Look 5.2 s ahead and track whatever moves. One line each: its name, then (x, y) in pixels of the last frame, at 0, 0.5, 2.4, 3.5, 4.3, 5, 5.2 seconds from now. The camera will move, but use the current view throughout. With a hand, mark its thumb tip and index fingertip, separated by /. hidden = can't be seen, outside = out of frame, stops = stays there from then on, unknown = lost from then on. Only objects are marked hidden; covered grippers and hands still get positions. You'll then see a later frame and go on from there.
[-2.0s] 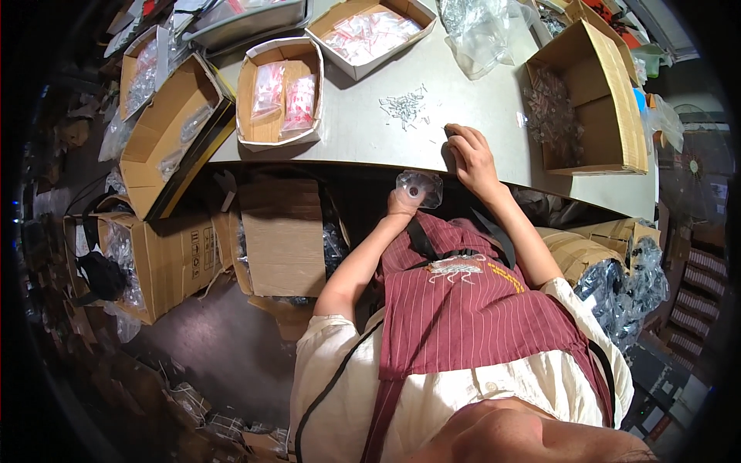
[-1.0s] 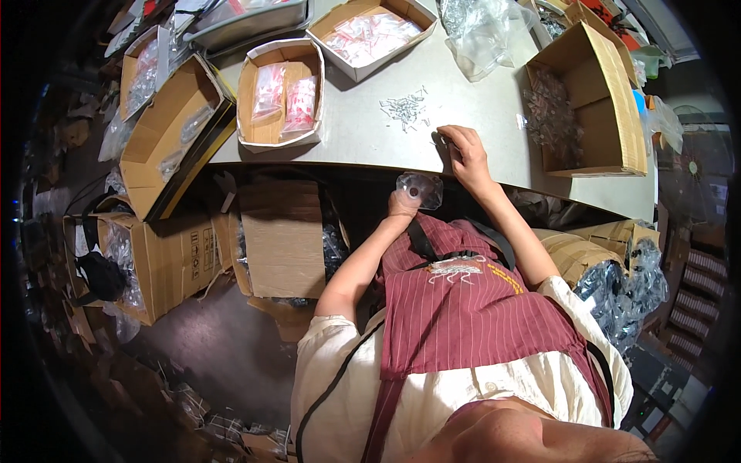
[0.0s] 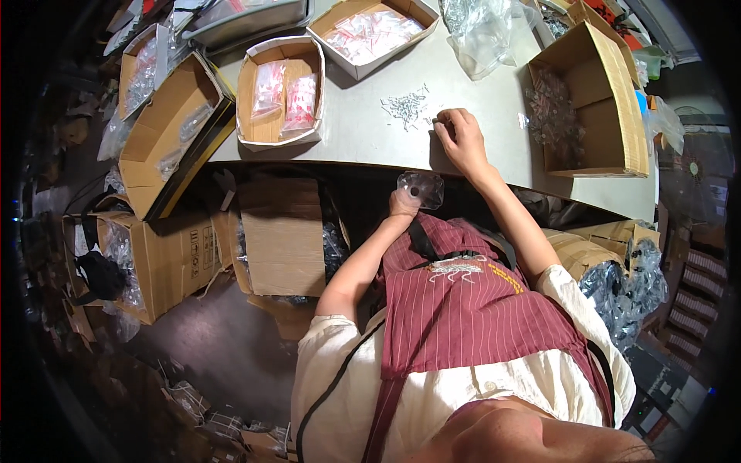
right hand: (439, 127)/(441, 118) (432, 131)/(424, 123) (433, 139)/(419, 127) (434, 147)/(421, 132) (420, 136)/(413, 128) (427, 134)/(418, 122) (426, 134)/(415, 123)

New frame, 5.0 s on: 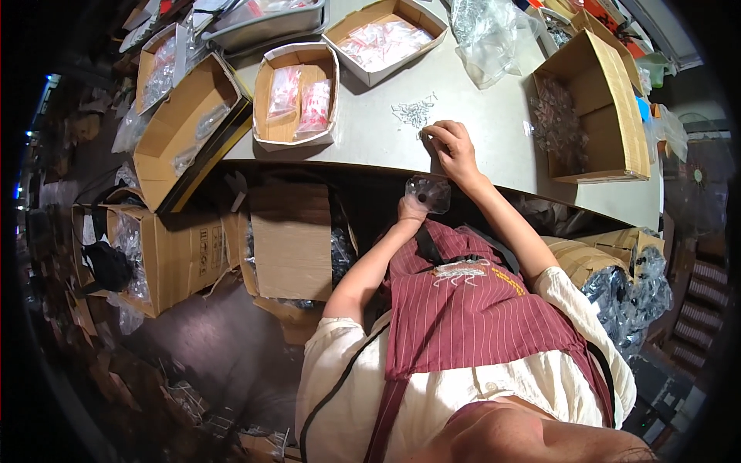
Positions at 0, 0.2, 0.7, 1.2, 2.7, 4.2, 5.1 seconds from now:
small clear zip bag: hidden hidden hidden hidden (427, 215) (445, 181) (374, 51)
left hand: (433, 195)/(423, 194) (432, 194)/(423, 192) (433, 193)/(425, 190) (432, 191)/(424, 188) (434, 230)/(444, 199) (438, 171)/(436, 171) (382, 54)/(372, 44)
right hand: (435, 141)/(428, 129) (435, 141)/(424, 129) (442, 155)/(429, 140) (443, 169)/(427, 153) (447, 217)/(439, 206) (456, 187)/(457, 180) (469, 153)/(468, 148)

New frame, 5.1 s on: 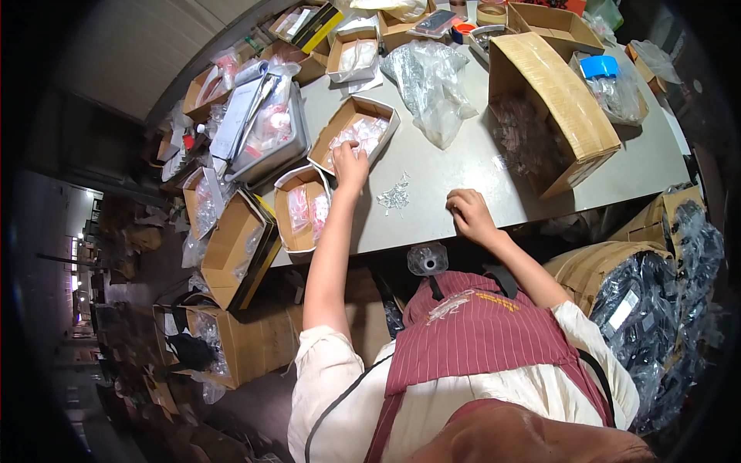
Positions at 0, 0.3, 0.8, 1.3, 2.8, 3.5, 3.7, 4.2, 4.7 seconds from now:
small clear zip bag: hidden hidden (347, 148) (441, 221) (439, 239) stops
left hand: (363, 151)/(353, 145) (362, 139)/(347, 137) (339, 134)/(340, 132) (440, 219)/(436, 201) (439, 232)/(436, 241) (426, 234)/(423, 230) (426, 234)/(422, 231) (431, 230)/(425, 228) (434, 236)/(432, 239)
right hand: (456, 209)/(453, 205) (458, 212)/(453, 205) (460, 211)/(455, 206) (449, 213)/(447, 201) (439, 242)/(451, 245) (437, 239)/(440, 238) (436, 241)/(438, 240) (434, 245)/(448, 243) (435, 247)/(448, 244)

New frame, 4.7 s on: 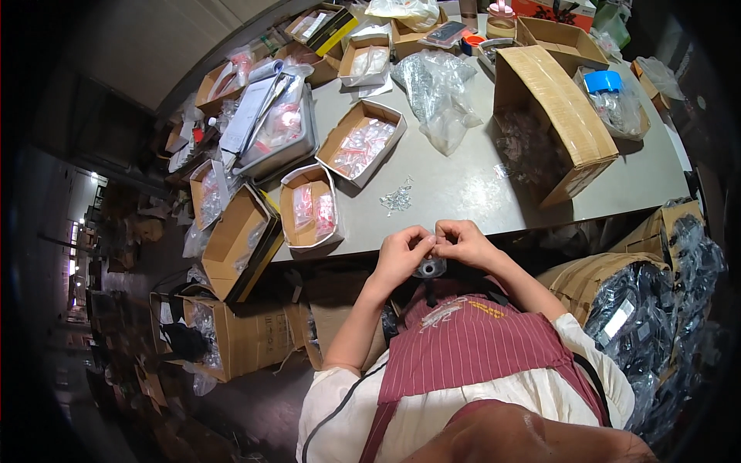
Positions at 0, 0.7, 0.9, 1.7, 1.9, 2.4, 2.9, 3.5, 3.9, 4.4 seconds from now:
small clear zip bag: (435, 244) (431, 240) (431, 241) (430, 243) (430, 243) (433, 247) (441, 231) (435, 239) (436, 240) (410, 238)
left hand: (433, 238)/(432, 242) (426, 235)/(428, 235) (424, 237)/(427, 236) (427, 241)/(425, 241) (428, 239)/(424, 238) (430, 244)/(425, 249) (437, 240)/(429, 225) (439, 249)/(434, 236) (431, 240)/(438, 239) (411, 233)/(404, 226)
right hand: (434, 249)/(446, 247) (437, 237)/(431, 230) (436, 238)/(431, 231) (434, 246)/(425, 233) (437, 240)/(433, 232) (437, 246)/(439, 247) (446, 229)/(449, 223) (444, 248)/(438, 239) (439, 245)/(439, 239) (440, 233)/(435, 229)

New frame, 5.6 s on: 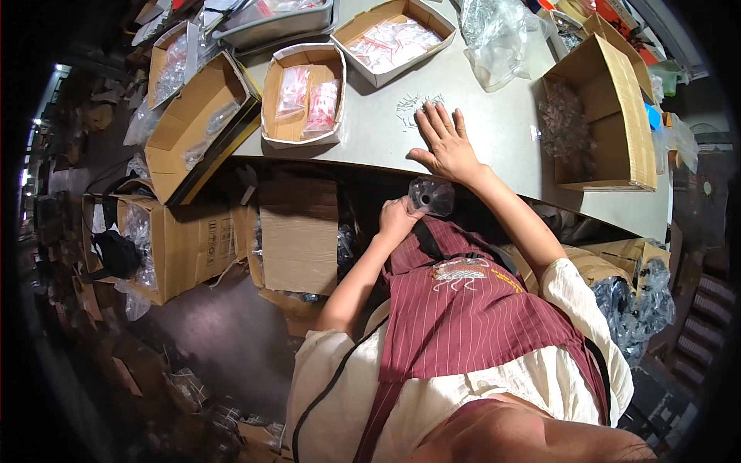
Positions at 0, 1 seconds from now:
left hand: (426, 210)/(409, 211) (446, 202)/(437, 192)
right hand: (411, 154)/(421, 113) (439, 166)/(450, 133)

